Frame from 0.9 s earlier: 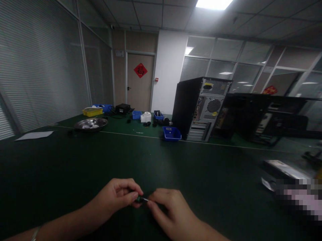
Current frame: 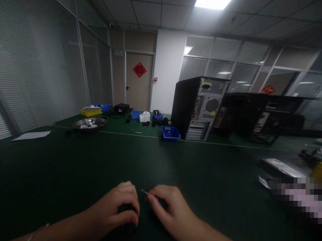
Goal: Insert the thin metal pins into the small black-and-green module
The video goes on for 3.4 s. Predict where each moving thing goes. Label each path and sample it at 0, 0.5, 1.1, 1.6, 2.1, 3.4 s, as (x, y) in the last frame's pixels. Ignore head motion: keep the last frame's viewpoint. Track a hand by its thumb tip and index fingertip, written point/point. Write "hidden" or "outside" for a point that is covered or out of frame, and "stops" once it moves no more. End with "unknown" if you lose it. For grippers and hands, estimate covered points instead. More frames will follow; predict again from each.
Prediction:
small green circuit board: (141, 207) (147, 217) (147, 217) (147, 207) (146, 197) (139, 201)
thin metal screwdriver: (146, 193) (145, 194) (147, 206) (146, 203) (157, 187) (154, 196)
small black module housing: hidden hidden hidden hidden (138, 197) (128, 202)
left hand: (142, 218)/(139, 221) (141, 216)/(136, 213) outside/(139, 221) (138, 240)/(143, 213) (139, 212)/(144, 190) (141, 202)/(147, 200)
right hand: (148, 198)/(145, 208) (148, 198)/(145, 209) (158, 222)/(148, 217) (156, 229)/(147, 213) (152, 209)/(154, 200) (140, 214)/(152, 211)

